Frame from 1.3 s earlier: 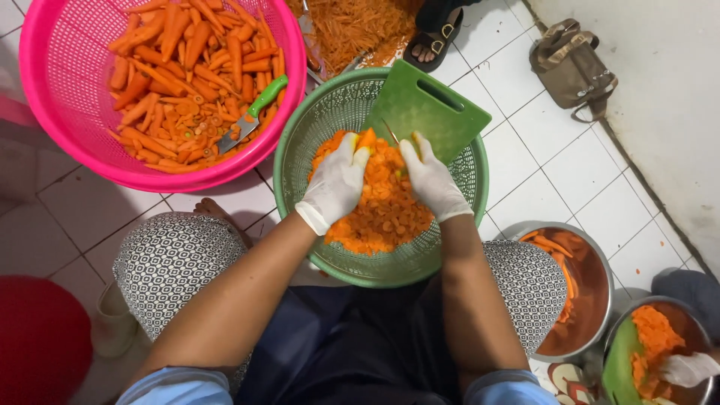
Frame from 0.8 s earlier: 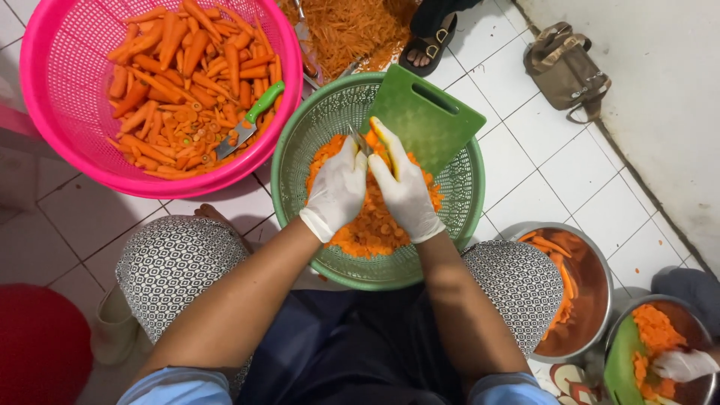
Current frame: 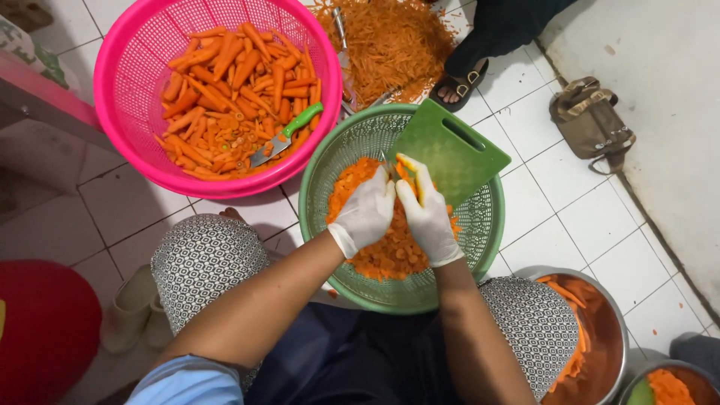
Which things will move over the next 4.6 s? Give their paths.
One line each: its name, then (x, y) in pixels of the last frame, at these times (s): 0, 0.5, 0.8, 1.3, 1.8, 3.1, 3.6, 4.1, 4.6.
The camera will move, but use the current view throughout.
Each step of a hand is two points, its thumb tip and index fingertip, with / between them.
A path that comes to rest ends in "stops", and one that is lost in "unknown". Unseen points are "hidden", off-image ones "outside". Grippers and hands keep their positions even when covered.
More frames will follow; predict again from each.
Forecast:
small paring knife: (390, 169) (393, 165) (397, 164) (395, 165) (394, 166) (397, 167) (396, 167) (409, 160) (394, 166)
carrot piece: hidden hidden (403, 167) (398, 163) (398, 164) (400, 165) (398, 164) (393, 169) (380, 164)
left hand: (393, 183)/(396, 182) (392, 181)/(391, 177) (399, 180)/(403, 175) (392, 174)/(399, 170) (392, 175)/(396, 175) (397, 180)/(402, 183) (394, 174)/(397, 180) (396, 177)/(392, 169) (394, 170)/(390, 164)
right hand: (400, 185)/(397, 159) (404, 185)/(403, 155) (406, 181)/(406, 159) (403, 183)/(403, 150) (402, 185)/(401, 150) (400, 184)/(403, 155) (404, 185)/(405, 151) (414, 177)/(412, 151) (402, 186)/(403, 149)

